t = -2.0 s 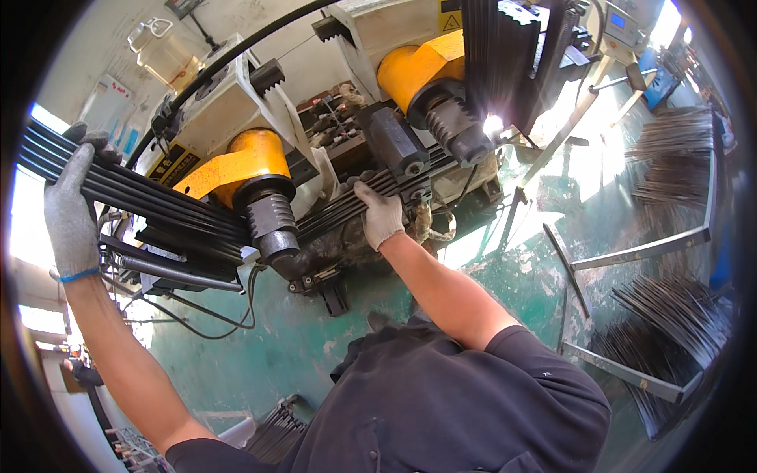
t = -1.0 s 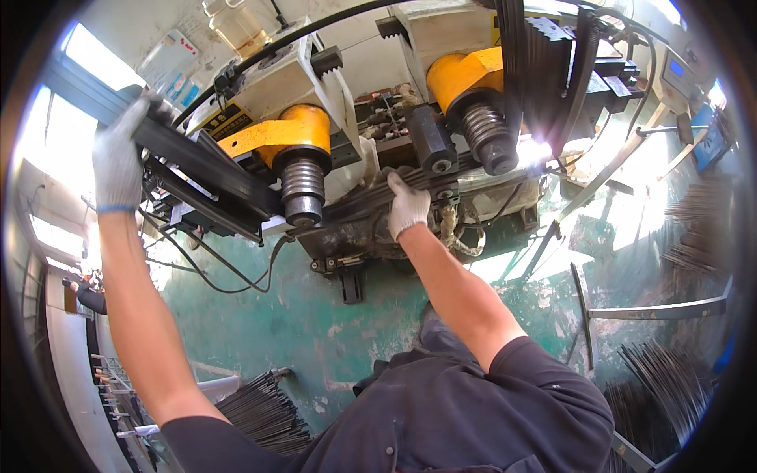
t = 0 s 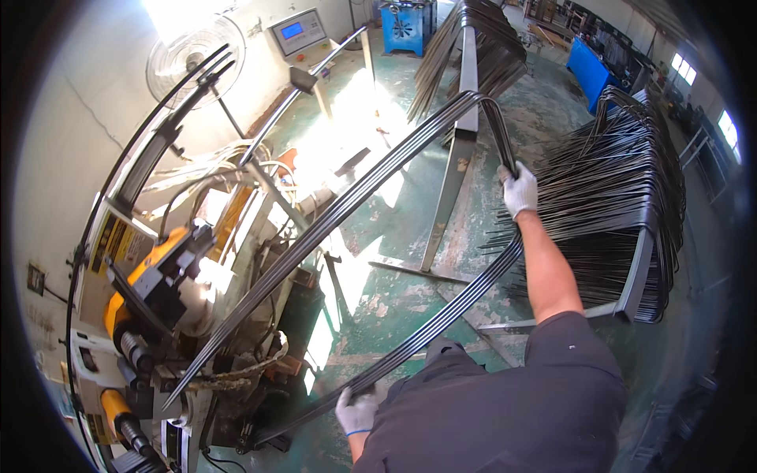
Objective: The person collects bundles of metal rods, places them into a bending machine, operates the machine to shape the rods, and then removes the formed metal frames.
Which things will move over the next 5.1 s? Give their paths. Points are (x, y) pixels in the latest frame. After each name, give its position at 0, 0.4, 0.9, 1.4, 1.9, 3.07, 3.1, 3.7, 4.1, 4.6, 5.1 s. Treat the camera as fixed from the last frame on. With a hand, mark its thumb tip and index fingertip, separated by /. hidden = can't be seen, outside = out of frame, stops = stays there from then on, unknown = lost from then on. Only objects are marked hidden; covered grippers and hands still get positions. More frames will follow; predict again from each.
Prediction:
bundle of dark metal rods: (515, 177) (504, 104) hidden hidden hidden hidden hidden hidden hidden hidden hidden
left hand: (346, 393)/(349, 385) (343, 366)/(338, 361) (347, 467)/(343, 463) unknown
right hand: (499, 167)/(505, 171) (508, 111)/(517, 102) (406, 335)/(403, 327) (293, 472)/(284, 467) outside outside outside outside outside (273, 401)/(270, 396) (211, 415)/(208, 411)

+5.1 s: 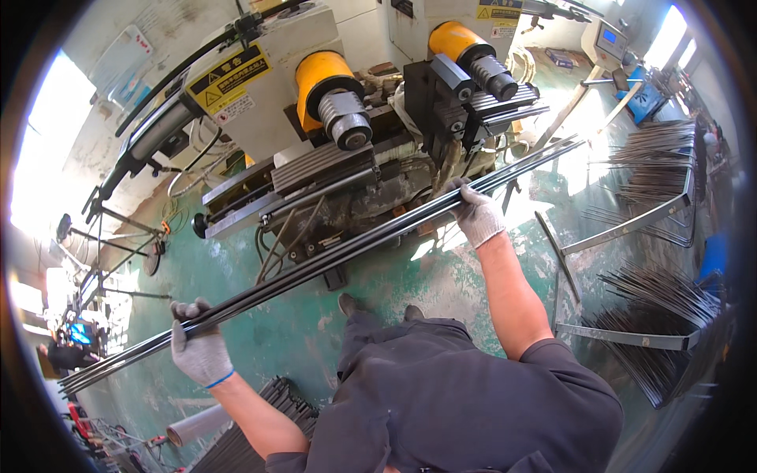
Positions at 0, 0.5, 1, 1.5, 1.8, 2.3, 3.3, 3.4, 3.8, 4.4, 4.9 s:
bundle of dark metal rods: (349, 250) (346, 174) (359, 150) (365, 137) (358, 139) (344, 160) (334, 165) (138, 209) (119, 219) (273, 158) (378, 123)
left hand: (180, 319)/(179, 306) (187, 238)/(197, 237) (204, 215)/(220, 209) (222, 207)/(233, 201) (203, 221)/(213, 211) (234, 202)/(246, 195) (141, 289)/(149, 278) (135, 298)/(142, 288) (124, 291)/(128, 284) (133, 303)/(143, 294) (262, 246)/(272, 241)
right hand: (465, 187)/(462, 182) (425, 141)/(428, 140) (422, 121)/(427, 120) (399, 121)/(402, 127) (427, 112)/(428, 117) (425, 114)/(426, 119) (485, 136)/(474, 137) (484, 177)/(475, 182) (465, 266)/(458, 277) (430, 247)/(431, 251) (464, 236)/(466, 244)

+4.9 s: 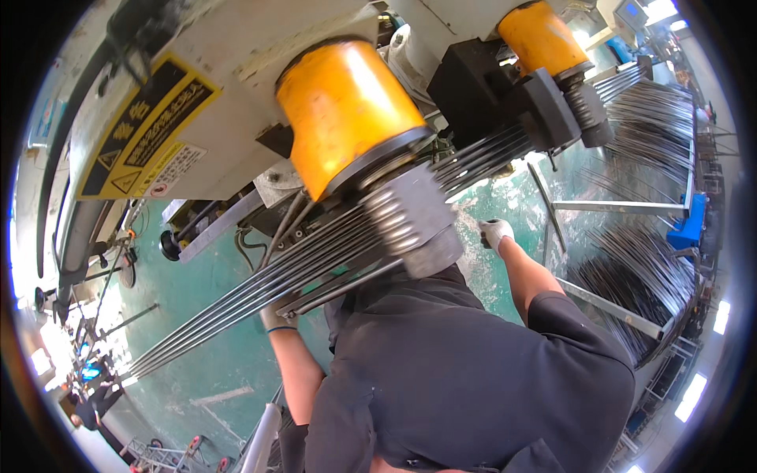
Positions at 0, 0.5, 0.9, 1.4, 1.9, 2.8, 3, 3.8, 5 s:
bundle of dark metal rods: (440, 177) (454, 162) (454, 162) (455, 144) (452, 138) (489, 139) (489, 137) (494, 158) (490, 167)
left hand: (261, 285)/(271, 275) (291, 266)/(300, 267) (293, 283)/(303, 282) (197, 325)/(206, 301) (92, 380)/(88, 335) unknown
right hand: (478, 223)/(480, 231) (477, 240)/(477, 245) (488, 208)/(480, 205) (480, 109)/(474, 105) (467, 105)/(461, 106) (457, 108)/(444, 106) (458, 110)/(446, 107) (457, 109)/(447, 109) (445, 130)/(445, 122)

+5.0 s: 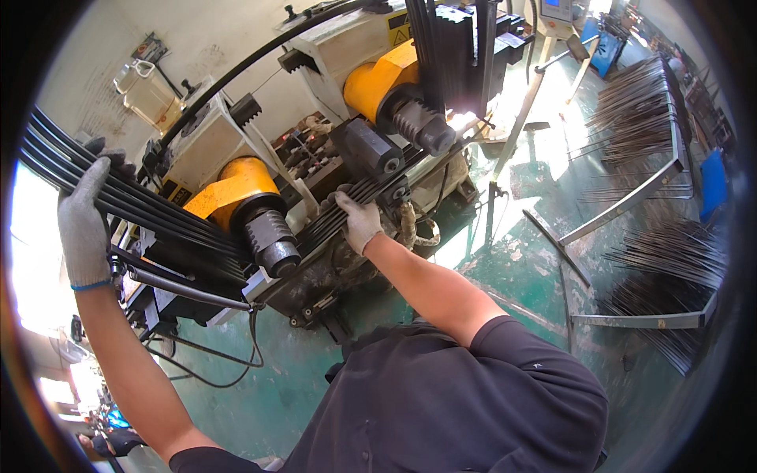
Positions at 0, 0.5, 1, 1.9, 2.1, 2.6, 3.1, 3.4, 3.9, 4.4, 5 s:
bundle of dark metal rods: (343, 209) (342, 209) (352, 201) (644, 226) (677, 207) (683, 178) hidden hidden hidden hidden hidden
left hand: (96, 162)/(103, 146) (67, 167)/(76, 147) (65, 174)/(73, 165) (440, 332)/(452, 330) (530, 289)/(534, 283) (583, 255)/(578, 250) (540, 355)/(534, 351) outside outside outside outside
right hand: (339, 196)/(341, 191) (335, 202)/(332, 202) (332, 203)/(333, 199) (627, 216)/(621, 221) (666, 199)/(663, 203) (682, 168)/(682, 170) (610, 242)/(612, 236) (513, 329)/(508, 320) (397, 428)/(385, 420) outside/(330, 467) outside/(356, 470)

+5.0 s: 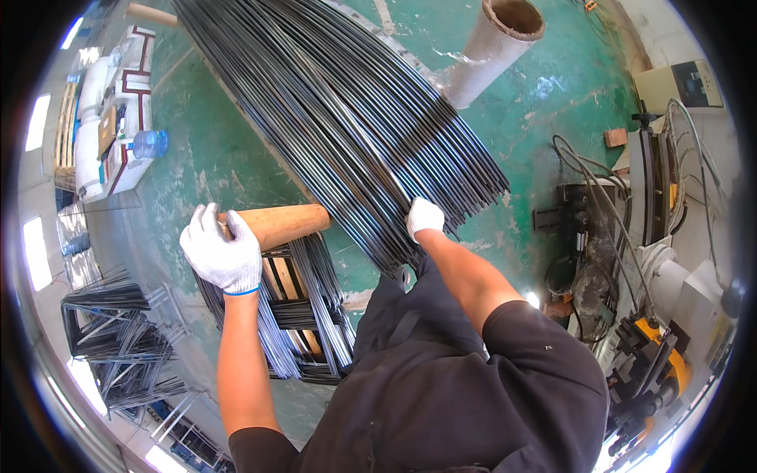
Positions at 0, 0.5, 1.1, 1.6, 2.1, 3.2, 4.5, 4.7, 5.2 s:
bundle of dark metal rods: (334, 104) (317, 122) (313, 113) (351, 152) (348, 169) (367, 180) (539, 374) (566, 392) (622, 388)
left hand: (225, 214)/(213, 207) (234, 212)/(218, 204) (298, 232)/(283, 221) (384, 177)/(393, 189) (400, 216)/(403, 225) (431, 241)/(436, 242) (567, 341)/(567, 343) (597, 378)/(599, 376) (689, 278)/(691, 276)
right hand: (409, 214)/(416, 210) (406, 215)/(404, 210) (404, 215)/(415, 231) (485, 377)/(495, 380) (463, 285)/(470, 276) (488, 339)/(486, 331) (522, 416)/(526, 410) (548, 418)/(558, 408) (589, 429)/(592, 425)

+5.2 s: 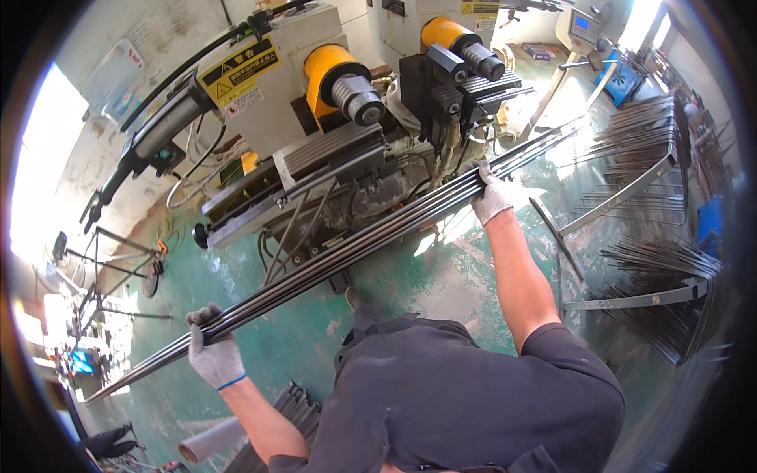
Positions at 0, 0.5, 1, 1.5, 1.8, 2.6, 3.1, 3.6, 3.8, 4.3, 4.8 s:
bundle of dark metal rods: (355, 247) (359, 148) (372, 134) (381, 129) (385, 126) (351, 149) (333, 156) (348, 159) (335, 163) (371, 167) (419, 178)
left hand: (192, 326)/(191, 317) (213, 232)/(216, 221) (218, 222)/(224, 213) (214, 210)/(223, 201) (228, 202)/(240, 193) (217, 220)/(225, 211) (184, 250)/(190, 244) (137, 310)/(139, 306) (137, 308)/(135, 304) (129, 315)/(135, 306) (200, 294)/(209, 289)
right hand: (483, 163)/(476, 161) (421, 105)/(416, 108) (402, 108)/(406, 121) (403, 96)/(411, 120) (431, 95)/(428, 100) (410, 104)/(407, 112) (440, 96)/(430, 104) (474, 210)/(466, 218) (491, 233)/(483, 242) (434, 221)/(434, 230) (459, 229)/(460, 238)

